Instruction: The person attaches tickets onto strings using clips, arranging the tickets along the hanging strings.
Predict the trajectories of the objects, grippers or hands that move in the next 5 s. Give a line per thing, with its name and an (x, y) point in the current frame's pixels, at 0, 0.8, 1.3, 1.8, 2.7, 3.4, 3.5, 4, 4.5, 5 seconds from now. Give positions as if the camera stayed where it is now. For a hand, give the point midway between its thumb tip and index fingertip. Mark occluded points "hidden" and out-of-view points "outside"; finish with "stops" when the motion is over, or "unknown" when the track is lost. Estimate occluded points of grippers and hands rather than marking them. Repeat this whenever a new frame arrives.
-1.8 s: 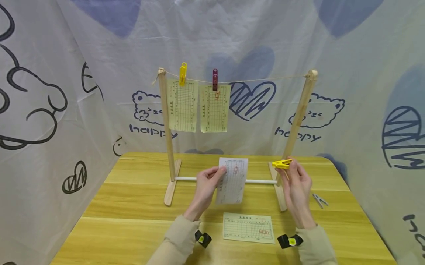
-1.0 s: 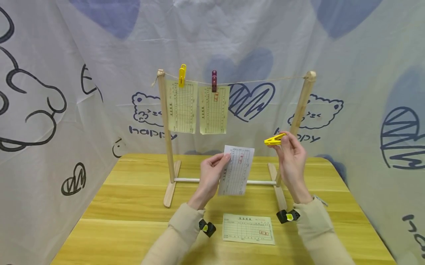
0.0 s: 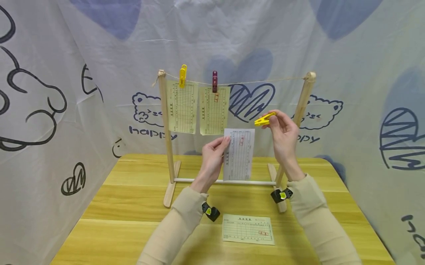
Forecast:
white paper ticket: (239, 154) (242, 142) (244, 136) (244, 131) (245, 126) (245, 123) (245, 123) (245, 121) stops
yellow clothespin: (264, 120) (266, 102) (261, 94) (259, 89) (256, 81) (253, 77) (252, 77) (251, 76) (249, 76) (248, 80)
left hand: (228, 137) (230, 125) (232, 119) (232, 115) (233, 110) (233, 107) (233, 106) (233, 104) stops
right hand: (265, 115) (267, 97) (260, 90) (259, 85) (254, 75) (251, 69) (250, 69) (247, 68) (245, 68) (244, 70)

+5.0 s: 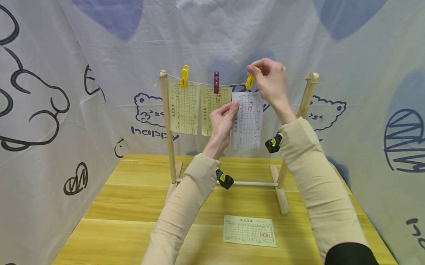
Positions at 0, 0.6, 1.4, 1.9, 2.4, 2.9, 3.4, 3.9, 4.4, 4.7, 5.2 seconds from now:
left hand: (235, 103) (236, 102) (235, 101) (236, 100) (236, 99) (236, 98) (236, 98) (234, 100) (234, 98) (234, 98) (228, 121)
right hand: (245, 70) (244, 73) (244, 74) (245, 74) (244, 76) (243, 77) (241, 76) (241, 78) (241, 79) (242, 77) (271, 87)

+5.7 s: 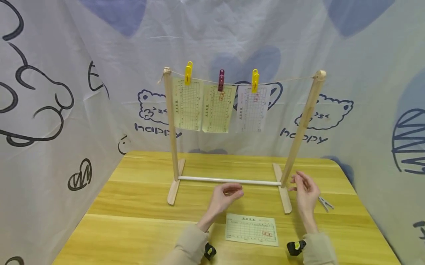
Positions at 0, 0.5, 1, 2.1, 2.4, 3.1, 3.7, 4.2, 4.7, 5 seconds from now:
pale green paper ticket: (252, 230) (252, 230) (250, 230) (217, 222) (216, 221) (211, 220) stops
gray clothespin: (325, 203) (325, 203) (325, 203) (325, 203) (325, 203) (325, 203) (325, 203) (323, 202) (321, 200) (316, 199)
left hand: (240, 186) (246, 208) (240, 211) (222, 206) (224, 207) (222, 206) (223, 203) stops
right hand: (290, 170) (296, 189) (293, 191) (291, 192) (292, 192) (291, 192) (292, 192) (310, 195) (312, 197) (306, 197)

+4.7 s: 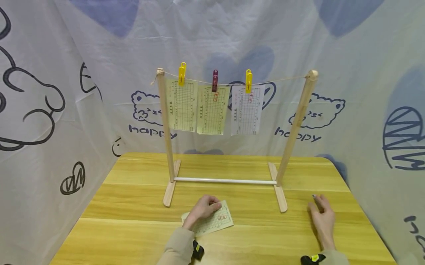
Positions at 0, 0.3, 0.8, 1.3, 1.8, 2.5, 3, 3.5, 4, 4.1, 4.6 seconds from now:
pale green paper ticket: (208, 219) (208, 219) (207, 218) (208, 219) (207, 219) (207, 219) (207, 219) (208, 218) (215, 219) (217, 219) (225, 211)
gray clothespin: (315, 198) (311, 197) (301, 196) (300, 197) (299, 197) (296, 197) (300, 195) (304, 196) (305, 192) (306, 193) (303, 187)
left hand: (220, 202) (220, 202) (219, 202) (220, 202) (220, 202) (219, 202) (219, 201) (220, 202) (222, 199) (223, 197) (225, 185)
right hand: (307, 195) (301, 195) (299, 192) (295, 196) (293, 195) (293, 197) (300, 191) (305, 188) (306, 186) (306, 186) (305, 180)

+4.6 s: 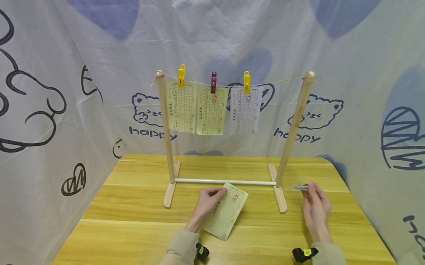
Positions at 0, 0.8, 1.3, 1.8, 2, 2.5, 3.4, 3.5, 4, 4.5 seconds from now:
pale green paper ticket: (225, 211) (237, 190) (246, 181) (253, 173) (257, 169) (261, 163) (262, 151) (263, 150) (267, 142) (274, 133)
gray clothespin: (302, 188) (302, 174) (302, 160) (302, 145) (301, 139) (302, 128) (301, 109) (301, 106) (299, 96) (299, 87)
left hand: (225, 186) (228, 172) (235, 164) (241, 155) (243, 151) (248, 144) (248, 132) (249, 130) (253, 124) (257, 119)
right hand: (304, 180) (303, 167) (303, 156) (301, 141) (300, 137) (302, 125) (298, 106) (297, 103) (295, 92) (294, 84)

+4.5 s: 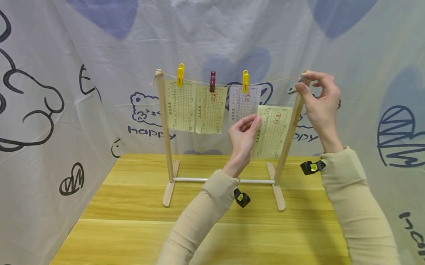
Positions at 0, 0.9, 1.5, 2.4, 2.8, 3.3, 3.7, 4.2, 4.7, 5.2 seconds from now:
pale green paper ticket: (272, 132) (275, 122) (274, 117) (277, 113) stops
gray clothespin: (297, 86) (292, 74) (288, 70) (286, 74) (286, 76) (285, 78) stops
left hand: (256, 118) (258, 109) (257, 105) (259, 101) (260, 100) (261, 100) (261, 99) (261, 99) (261, 100) (260, 108)
right hand: (292, 82) (286, 69) (282, 62) (279, 64) (278, 66) (276, 69) stops

